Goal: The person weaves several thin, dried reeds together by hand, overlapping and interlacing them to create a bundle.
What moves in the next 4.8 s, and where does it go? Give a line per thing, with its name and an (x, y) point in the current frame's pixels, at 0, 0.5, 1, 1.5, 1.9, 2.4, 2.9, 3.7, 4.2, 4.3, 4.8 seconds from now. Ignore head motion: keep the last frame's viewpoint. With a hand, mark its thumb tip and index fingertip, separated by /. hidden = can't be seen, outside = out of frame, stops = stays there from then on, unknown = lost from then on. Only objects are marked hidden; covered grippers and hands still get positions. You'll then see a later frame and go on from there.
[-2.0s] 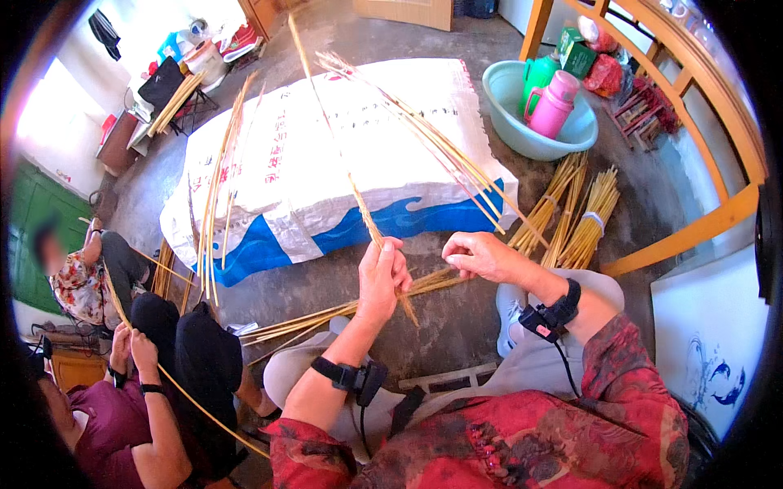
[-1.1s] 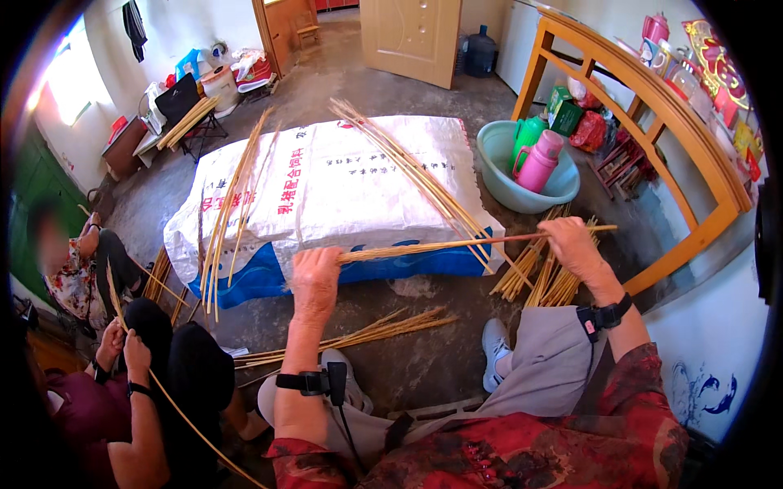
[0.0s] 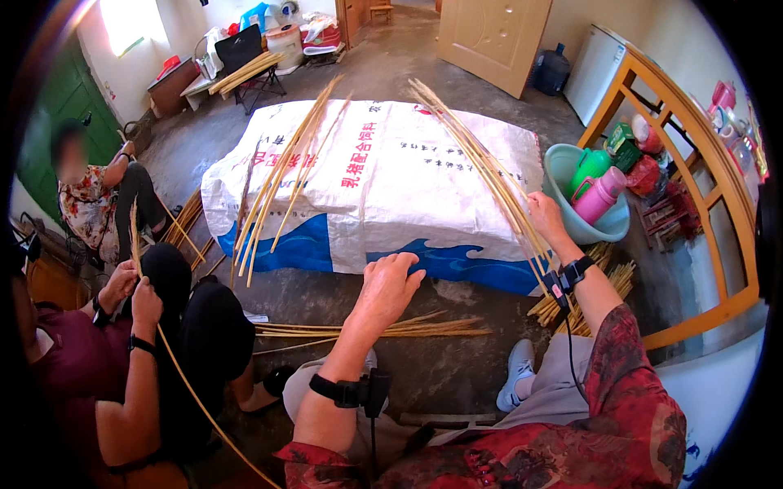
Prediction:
golden reed with tapered seed head: hidden hidden hidden hidden (356, 339) (366, 318) (382, 303) (522, 198) (452, 215) (459, 221) (461, 238)
left hand: (420, 273)/(412, 259) (413, 258)/(410, 252) (392, 245)/(401, 242) (369, 249)/(381, 245) (403, 262)/(414, 260) (423, 268)/(431, 268) (445, 261)/(452, 270) (503, 263)/(506, 265) (469, 218)/(486, 221) (454, 210)/(471, 213) (445, 214)/(454, 225)
right hand: (530, 200)/(529, 198) (526, 209)/(525, 205) (436, 312)/(432, 309) (415, 321)/(411, 319) (414, 322)/(413, 323) (421, 295)/(423, 300) (486, 270)/(477, 268) (641, 204)/(661, 174) (525, 259)/(519, 250) (547, 258)/(542, 247) (531, 293)/(523, 288)

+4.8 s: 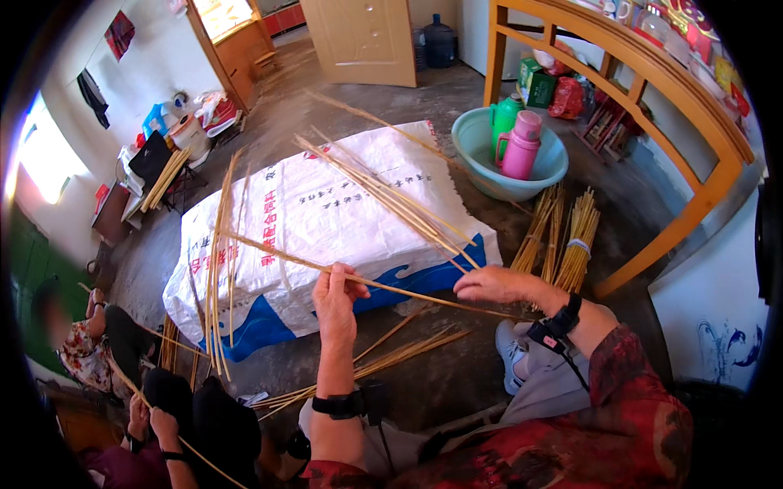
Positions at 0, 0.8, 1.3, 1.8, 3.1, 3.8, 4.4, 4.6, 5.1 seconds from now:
golden reed with tapered seed head: (361, 280) (357, 289) (330, 289) (344, 289) (290, 296) (304, 324) (413, 265) (421, 252) (450, 231)
long dried reed with brownish base: (434, 150) (434, 150) (437, 150) (428, 135) (406, 231) stops
left hand: (335, 266)/(349, 271) (348, 280)/(359, 286) (337, 288)/(351, 292) (353, 283)/(363, 291) (281, 284)/(298, 287) (245, 296)/(256, 298) (364, 287)/(375, 286) (387, 286)/(407, 291) (390, 284)/(402, 284)
right hand: (461, 294)/(456, 290) (489, 194)/(490, 187) (466, 169)/(463, 163) (451, 157)/(454, 158) (377, 245)/(378, 246) (412, 367)/(395, 348) (424, 286)/(416, 277) (433, 249)/(418, 245) (441, 225)/(435, 238)

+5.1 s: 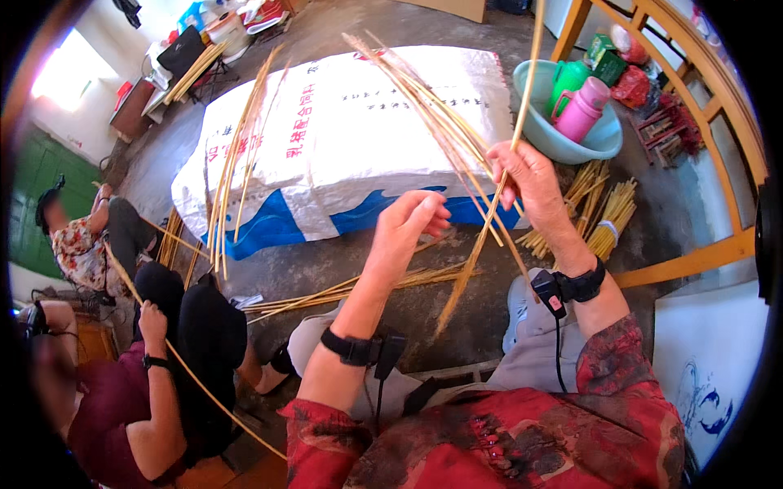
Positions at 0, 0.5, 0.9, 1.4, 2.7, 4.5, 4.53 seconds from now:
golden reed with tapered seed head: (510, 159) (453, 184) (412, 192) (402, 192) (420, 186) stops
left hand: (431, 199)/(442, 203) (469, 222)/(467, 235) (412, 186)/(420, 196) (397, 182)/(409, 188) (434, 197)/(431, 202) (427, 191)/(434, 196) (427, 193)/(434, 197)
right hand: (504, 150)/(491, 162) (447, 191)/(446, 197) (450, 194)/(438, 208) (454, 237)/(440, 247) (445, 232)/(442, 236) stops

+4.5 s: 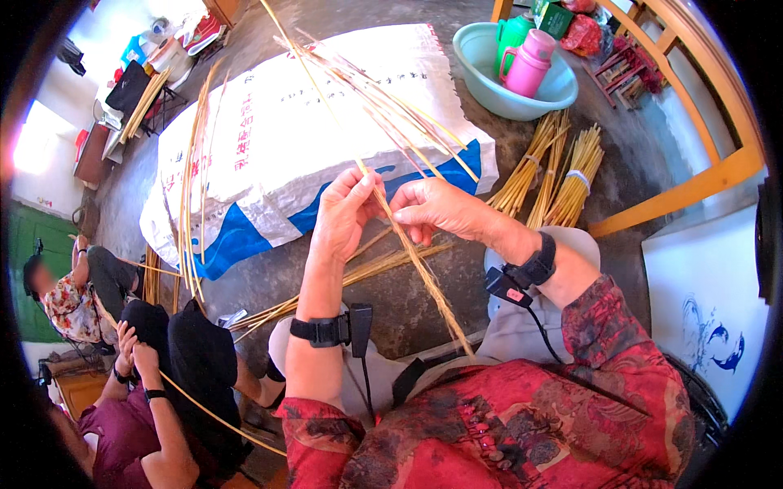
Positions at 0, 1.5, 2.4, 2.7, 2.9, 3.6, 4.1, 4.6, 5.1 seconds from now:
golden reed with tapered seed head: (365, 172) (331, 177) (435, 198) (373, 178) (355, 176) (364, 173) (352, 168) (354, 171) (361, 170)
left hand: (368, 175)/(377, 178) (332, 174)/(343, 179) (439, 216)/(459, 216) (386, 195)/(402, 192) (361, 176)/(373, 183) (373, 171)/(375, 185) (349, 166)/(366, 170) (352, 168)/(364, 174) (365, 171)/(373, 176)
right hand: (395, 215)/(395, 220) (422, 207)/(420, 202) (386, 178)/(388, 175) (393, 169)/(399, 166) (417, 154)/(411, 147) (391, 201)/(387, 209) (392, 215)/(394, 216) (394, 208)/(391, 212) (394, 222)/(392, 220)

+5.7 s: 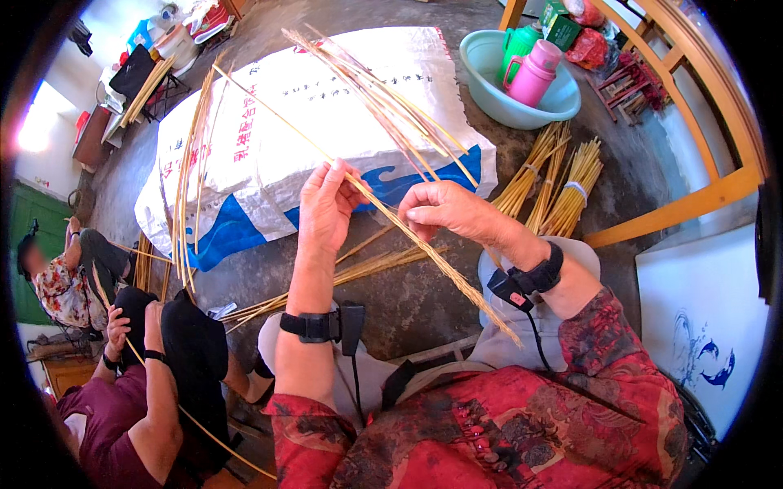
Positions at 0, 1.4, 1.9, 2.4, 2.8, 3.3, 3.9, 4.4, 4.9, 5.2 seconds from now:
golden reed with tapered seed head: (343, 174) (361, 175) (365, 174) (353, 178) (350, 176) (364, 177) (358, 179) stops
left hand: (337, 164)/(348, 171) (364, 168)/(371, 181) (367, 169)/(375, 182) (352, 166)/(360, 178) (351, 163)/(355, 175) (372, 164)/(368, 181) (364, 164)/(366, 180) (354, 161)/(359, 176) (344, 161)/(356, 172) (344, 161)/(358, 169)
right hand: (410, 214)/(402, 220) (398, 219)/(394, 225) (401, 227)/(398, 227) (410, 223)/(406, 224) (412, 219)/(410, 221) (394, 224)/(394, 224) (398, 224)/(397, 225) (409, 232)/(408, 233) stops

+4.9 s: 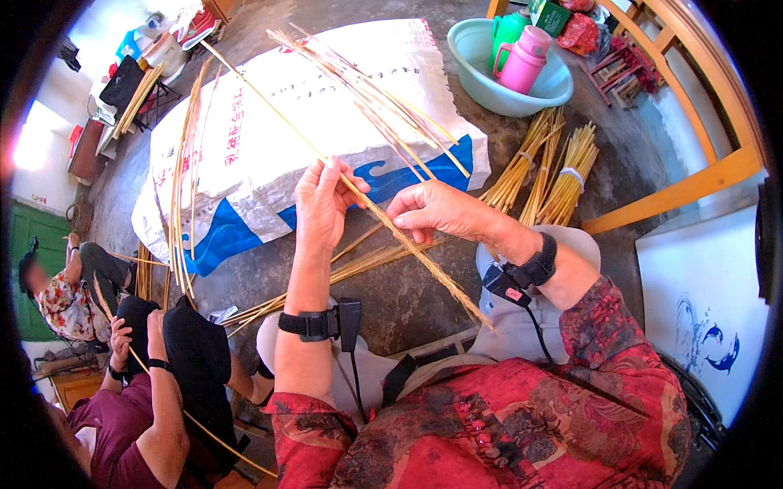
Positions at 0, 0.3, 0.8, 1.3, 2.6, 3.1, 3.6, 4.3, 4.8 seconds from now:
golden reed with tapered seed head: (339, 175) (341, 174) (349, 174) (352, 175) (362, 173) (366, 173) (369, 173) (368, 169) (351, 170)
left hand: (331, 159)/(343, 170) (331, 159)/(345, 166) (352, 167)/(360, 162) (358, 169)/(372, 173) (365, 171)/(376, 170) (370, 172)/(378, 168) (378, 173)/(384, 173) (387, 191)/(391, 181) (380, 194)/(384, 189)
right hand: (397, 221)/(391, 225) (399, 226)/(393, 225) (402, 217)/(398, 213) (400, 214)/(398, 219) (396, 211)/(396, 215) (394, 219)/(394, 221) (396, 221)/(396, 218) (404, 201)/(404, 214) (400, 207)/(401, 212)

